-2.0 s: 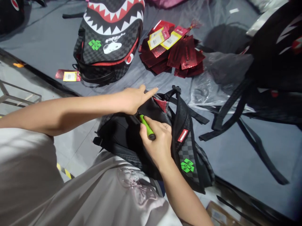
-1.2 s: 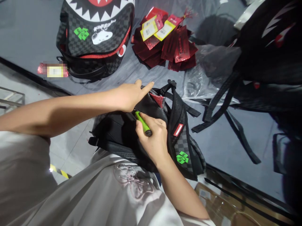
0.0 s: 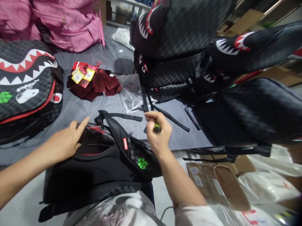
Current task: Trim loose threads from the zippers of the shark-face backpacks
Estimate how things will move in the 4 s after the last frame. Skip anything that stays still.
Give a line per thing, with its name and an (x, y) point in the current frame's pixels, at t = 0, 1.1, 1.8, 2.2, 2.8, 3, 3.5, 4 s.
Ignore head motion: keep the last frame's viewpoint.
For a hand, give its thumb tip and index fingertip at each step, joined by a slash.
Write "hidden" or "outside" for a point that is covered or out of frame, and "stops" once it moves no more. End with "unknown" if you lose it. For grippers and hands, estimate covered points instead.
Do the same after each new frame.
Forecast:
green pen-shaped thread trimmer: (156, 126) (155, 116) (107, 146) (113, 138) (100, 154) (89, 174) (136, 128) (143, 119)
black checkered shark-face backpack: (97, 166) (103, 163) (109, 166) (108, 166) (107, 167) stops
small black and pink card: hidden (139, 111) (91, 145) (82, 150) (83, 148) (59, 168) (73, 153) (79, 155)
small black and pink card: hidden hidden hidden hidden hidden (71, 164) (118, 127) (135, 115)
left hand: (79, 139)/(87, 118) (78, 142)/(88, 119) (77, 145)/(81, 120) (78, 159)/(65, 138) (70, 162)/(51, 145) (68, 168)/(66, 167) (73, 157)/(75, 160) (79, 156)/(78, 156)
right hand: (149, 120)/(142, 114) (145, 114)/(143, 116) (105, 144)/(98, 145) (93, 149)/(94, 149) (95, 149)/(92, 151) (78, 166)/(74, 169) (121, 127)/(126, 132) (131, 104)/(133, 111)

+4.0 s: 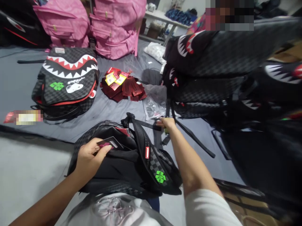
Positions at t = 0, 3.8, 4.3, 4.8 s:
green pen-shaped thread trimmer: (166, 130) hidden (170, 164) (142, 157)
black checkered shark-face backpack: (67, 82) (72, 84) (61, 53) (118, 147)
left hand: (109, 146)/(107, 145) (83, 107)/(73, 101) outside (73, 175)/(76, 160)

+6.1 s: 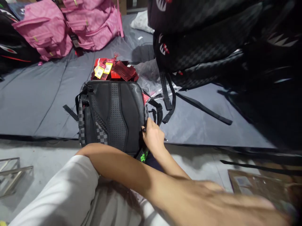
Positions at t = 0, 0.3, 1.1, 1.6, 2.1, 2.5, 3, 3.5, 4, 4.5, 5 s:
green pen-shaped thread trimmer: (144, 130) (173, 129) (157, 115) (155, 114) (155, 113) (157, 117) (163, 172) (132, 153) (136, 141) (137, 130) (132, 129)
black checkered shark-face backpack: (113, 119) (114, 124) (111, 116) (109, 114) (109, 114) (109, 118) (87, 130) (119, 155) (124, 145) (119, 142) (118, 142)
left hand: outside (151, 106)/(151, 107) (138, 114)/(133, 114) (138, 115)/(133, 115) (138, 114)/(133, 114) (139, 117)/(132, 112) (124, 155)/(104, 139) (116, 130)/(117, 109) (124, 128)/(130, 99) (125, 121)/(130, 102) (122, 120)/(130, 102)
right hand: (144, 127)/(145, 120) (187, 122)/(170, 119) (145, 111)/(145, 116) (143, 111)/(144, 116) (143, 110)/(144, 116) (146, 114)/(147, 118) (143, 154)/(138, 147) (128, 145)/(120, 144) (128, 140)/(126, 130) (130, 131)/(128, 125) (129, 131)/(127, 128)

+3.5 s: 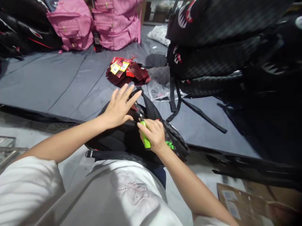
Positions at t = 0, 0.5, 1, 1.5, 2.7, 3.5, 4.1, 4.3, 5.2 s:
green pen-shaped thread trimmer: (145, 134) (149, 126) (150, 118) (145, 117) (141, 116) (140, 115) (134, 115) (135, 116) (129, 115)
black checkered shark-face backpack: (132, 135) (134, 132) (130, 129) (129, 130) (128, 128) (132, 129) (136, 129) stops
left hand: (133, 115)/(139, 95) (135, 118)/(146, 92) (137, 112)/(145, 95) (134, 111)/(145, 95) (134, 109)/(145, 96) (130, 112)/(143, 94) (120, 111)/(135, 93) (119, 109)/(135, 95) (118, 107)/(134, 96)
right hand: (141, 128)/(137, 124) (141, 124)/(141, 116) (143, 118)/(142, 113) (142, 119)/(140, 117) (137, 116)/(135, 114) (137, 115)/(134, 113) (131, 116)/(129, 112) (131, 116)/(129, 112) (125, 115)/(123, 112)

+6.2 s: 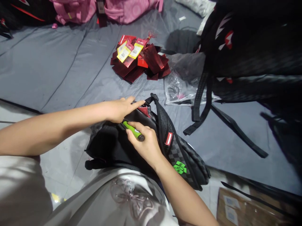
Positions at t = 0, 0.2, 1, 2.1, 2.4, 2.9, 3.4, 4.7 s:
green pen-shaped thread trimmer: (134, 131) (134, 130) (184, 106) (211, 148) (206, 165) (146, 137) hidden (213, 133)
black checkered shark-face backpack: (142, 148) (141, 148) (137, 145) (139, 154) (139, 154) (136, 148) (126, 146) (133, 155)
small black and pink card: hidden hidden (183, 99) (185, 117) (149, 128) (134, 130) hidden hidden
left hand: (121, 116)/(144, 102) (121, 115)/(144, 102) (123, 115)/(143, 102) (150, 112)/(152, 94) (141, 130)/(137, 129) (111, 136)/(105, 115) (110, 134)/(106, 117) (103, 151)/(100, 132)
right hand: (128, 130)/(126, 125) (129, 129)/(126, 124) (185, 108)/(184, 99) (200, 129)/(190, 122) (177, 142)/(170, 129) (147, 133)/(137, 130) (122, 127)/(116, 123) (209, 135)/(211, 125)

